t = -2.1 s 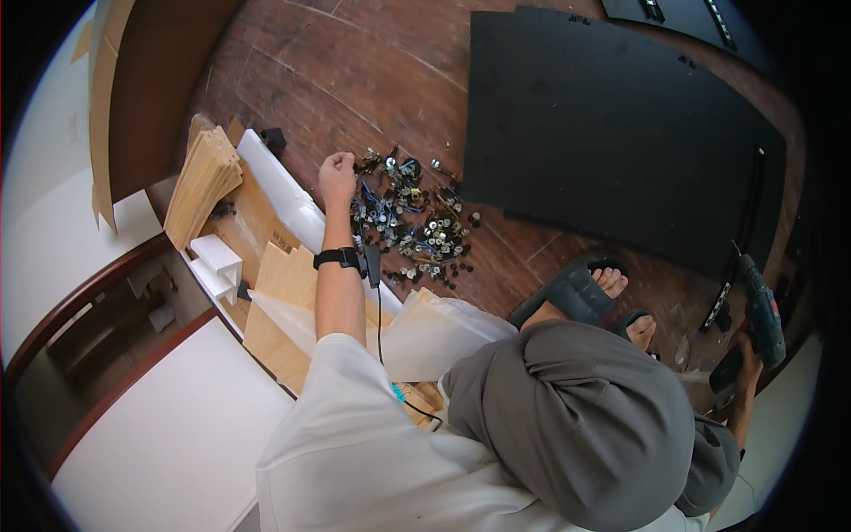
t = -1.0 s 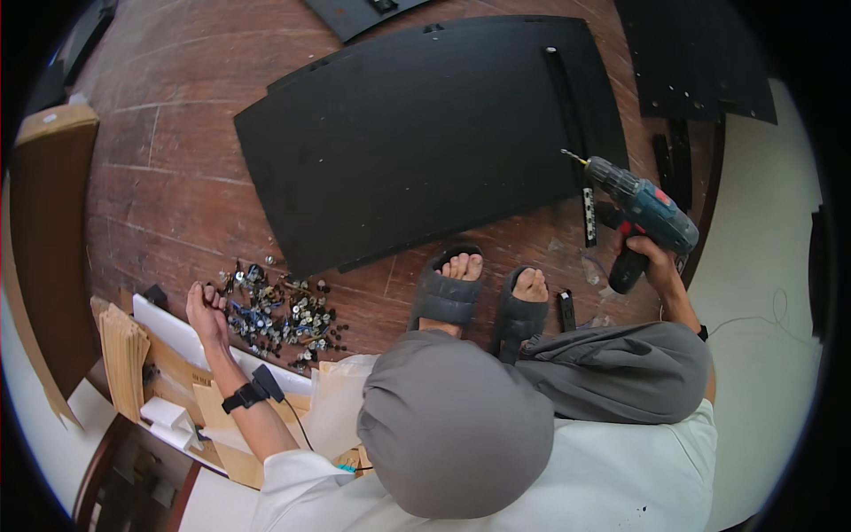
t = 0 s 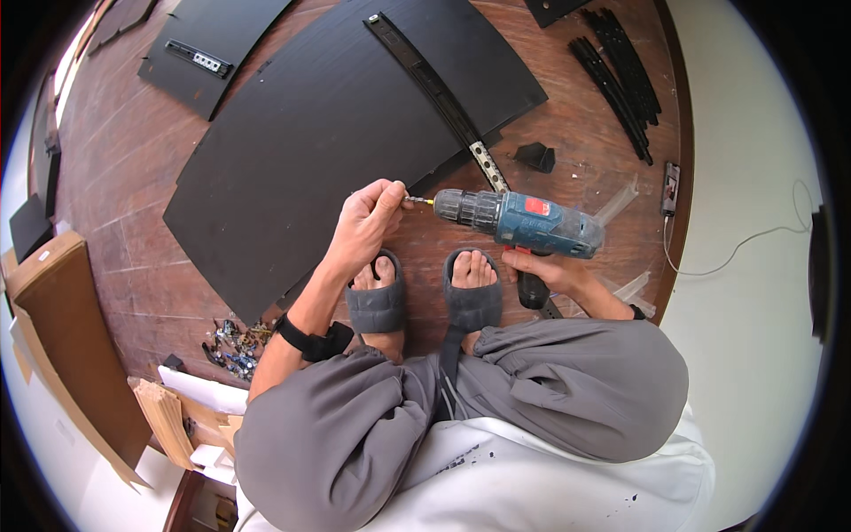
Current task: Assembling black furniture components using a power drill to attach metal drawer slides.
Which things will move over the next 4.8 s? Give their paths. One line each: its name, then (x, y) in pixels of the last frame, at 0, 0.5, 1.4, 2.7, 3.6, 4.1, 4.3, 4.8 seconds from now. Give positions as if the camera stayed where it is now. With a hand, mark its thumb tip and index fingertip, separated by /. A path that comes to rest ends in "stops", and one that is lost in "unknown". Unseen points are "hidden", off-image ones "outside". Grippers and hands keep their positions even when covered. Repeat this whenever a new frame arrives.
blue cordless power drill: (532, 223) (568, 193) (528, 47) outside outside outside outside outside
small screws: (406, 198) (449, 158) hidden hidden hidden hidden hidden hidden
left hand: (398, 185)/(406, 208) (440, 147)/(447, 167) (425, 69)/(398, 96) (432, 47)/(403, 70) stops
right hand: (508, 256)/(504, 250) (541, 226)/(534, 224) (505, 74)/(512, 83) (456, 23)/(466, 19) outside/(443, 8) (431, 1)/(448, 10) stops

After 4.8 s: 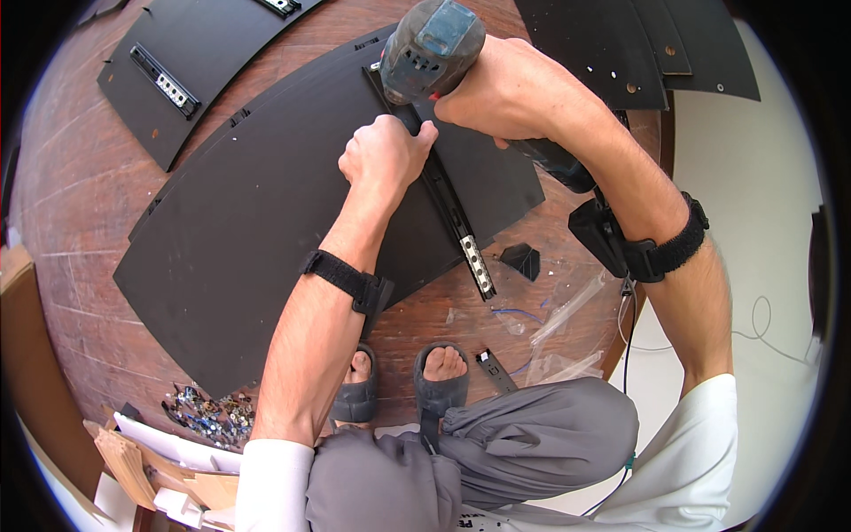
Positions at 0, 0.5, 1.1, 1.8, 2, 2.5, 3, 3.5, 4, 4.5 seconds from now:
blue cordless power drill: (432, 55) (431, 62) (409, 64) (534, 242) (535, 324) (522, 343) (521, 340) (519, 338) (571, 319) (573, 300)
small screws: hidden hidden hidden hidden hidden (417, 309) (421, 306) (431, 298) hidden hidden
left hand: (431, 133)/(394, 145) (428, 129)/(393, 143) (426, 127)/(382, 134) (362, 284)/(378, 264) (391, 307)/(398, 321) (410, 316)/(416, 316) (412, 290)/(418, 299) (422, 286)/(427, 295) (450, 274)/(416, 318) (459, 244)/(456, 272)
right hand: (462, 100)/(468, 109) (462, 105)/(472, 110) (455, 116)/(466, 114) (509, 291)/(499, 268) (510, 359)/(502, 349) (500, 374)/(494, 367) (495, 370)/(486, 362) (490, 364)/(483, 354) (537, 339)/(532, 321) (540, 321)/(530, 303)

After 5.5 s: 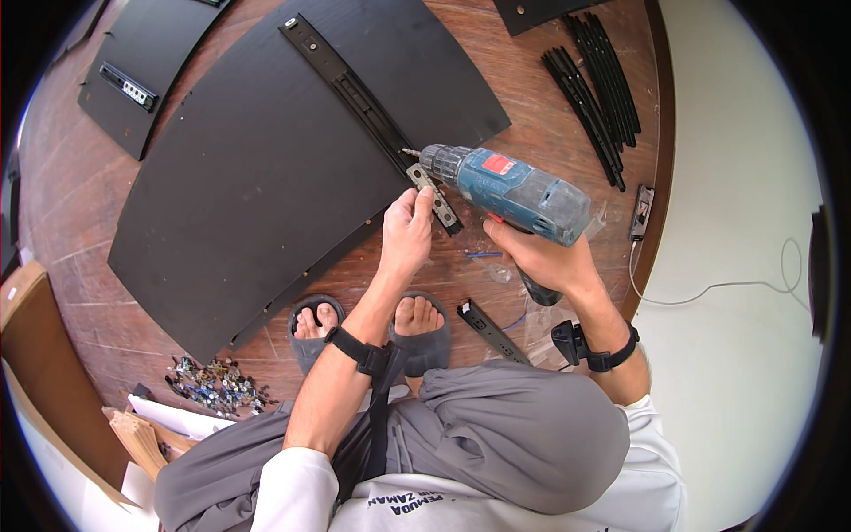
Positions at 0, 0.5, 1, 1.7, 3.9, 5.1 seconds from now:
blue cordless power drill: (512, 193) (501, 188) (494, 172) (503, 168) (482, 149) (421, 251)
left hand: (428, 187)/(426, 217) (427, 189)/(425, 218) (408, 177)/(418, 205) (399, 174)/(415, 203) (431, 183)/(442, 198) (278, 263)/(290, 259)
right hand: (488, 224)/(490, 211) (486, 222)/(489, 201) (482, 207)/(486, 182) (486, 205)/(491, 193) (515, 179)/(509, 146) (414, 298)/(406, 279)

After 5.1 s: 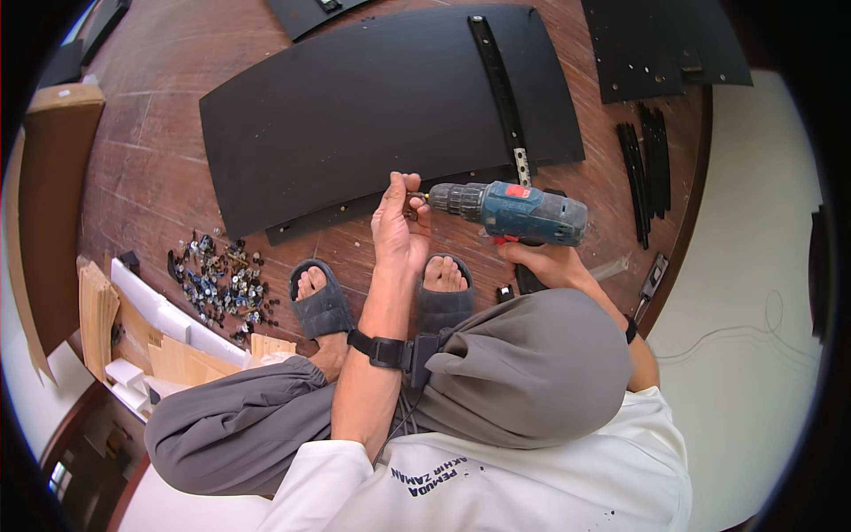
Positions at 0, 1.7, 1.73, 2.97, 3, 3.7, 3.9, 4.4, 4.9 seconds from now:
blue cordless power drill: (521, 213) (641, 338) (643, 337) (623, 277) (623, 277) (641, 275) (649, 234) (550, 93) (466, 33)
black metal drawer slide: (507, 294) (531, 264) (529, 260) (415, 88) (414, 91) (368, 146) (407, 144) (416, 132) (407, 119)
left hand: (391, 176)/(401, 180) (424, 230)/(432, 219) (418, 226)/(424, 213) (352, 184)/(345, 185) (351, 185)/(344, 186) (334, 149)/(348, 127) (391, 134)/(408, 123) (431, 132)/(397, 145) (424, 123)/(395, 141)
right hand: (501, 249)/(497, 234) (617, 346)/(612, 327) (618, 346)/(613, 326) (601, 305)/(588, 290) (600, 304)/(589, 288) (618, 302)/(605, 285) (627, 265)/(612, 251) (515, 122)/(513, 118) (450, 69)/(458, 74)

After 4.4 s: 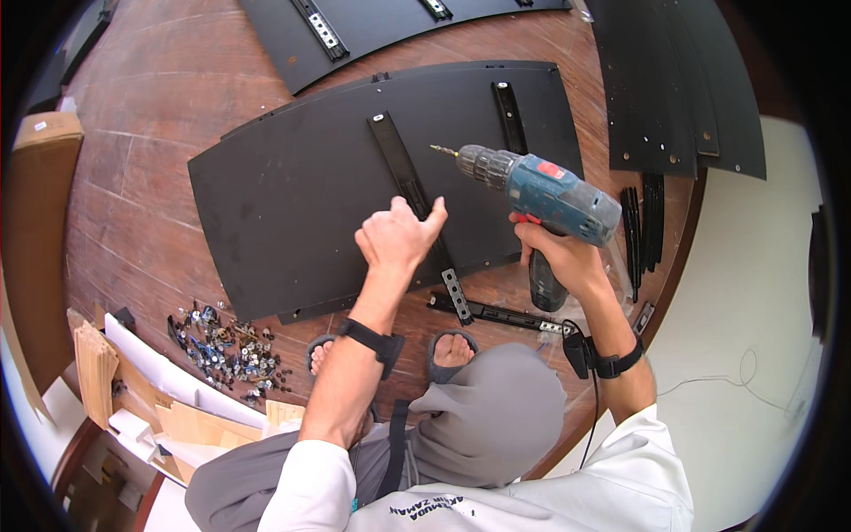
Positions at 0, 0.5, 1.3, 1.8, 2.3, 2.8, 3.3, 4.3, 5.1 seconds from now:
blue cordless power drill: (552, 197) (482, 130) (472, 125) (471, 127) (479, 127) (426, 101) (421, 102) (409, 106) (560, 246)
black metal drawer slide: (422, 213) (413, 198) (411, 198) (411, 197) (413, 196) (414, 200) (414, 198) (409, 210) (403, 207)
left hand: (431, 205)/(398, 216) (423, 195)/(396, 212) (423, 196)/(396, 212) (421, 195)/(396, 212) (423, 196)/(397, 212) (423, 194)/(397, 212) (422, 192)/(397, 208) (414, 193)/(386, 211) (427, 252)/(395, 265)
right hand: (520, 226)/(516, 216) (465, 170)/(471, 171) (462, 168)/(469, 175) (459, 170)/(465, 173) (464, 171)/(467, 173) (442, 143)/(445, 143) (439, 142)/(442, 140) (439, 139)/(447, 134) (532, 286)/(532, 267)

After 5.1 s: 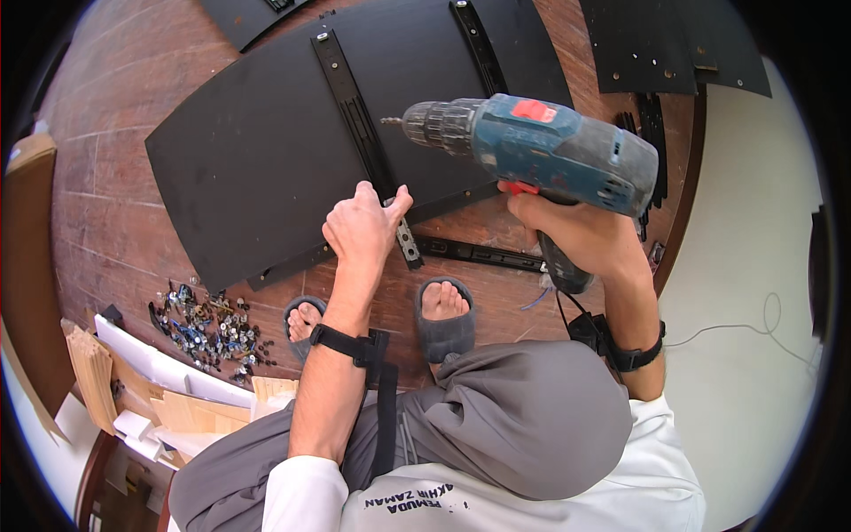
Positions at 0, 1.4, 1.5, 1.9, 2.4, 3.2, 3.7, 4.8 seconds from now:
blue cordless power drill: (548, 150) (536, 194) (539, 198) (548, 229) (536, 250) (478, 197) (466, 187) (439, 181)
small screws: hidden hidden hidden (397, 203) (409, 218) hidden hidden hidden
left hand: (401, 191)/(368, 209) (401, 192)/(367, 208) (389, 184)/(364, 204) (375, 195)/(388, 182) (396, 210)/(409, 204) (378, 198)/(383, 210) (387, 197)/(380, 206) (390, 197)/(384, 203)
right hand: (519, 202)/(517, 180) (508, 242)/(502, 221) (508, 245)/(502, 225) (517, 271)/(510, 253) (513, 288)/(507, 275) (472, 235)/(473, 212) (464, 224)/(463, 198) (443, 216)/(449, 198)

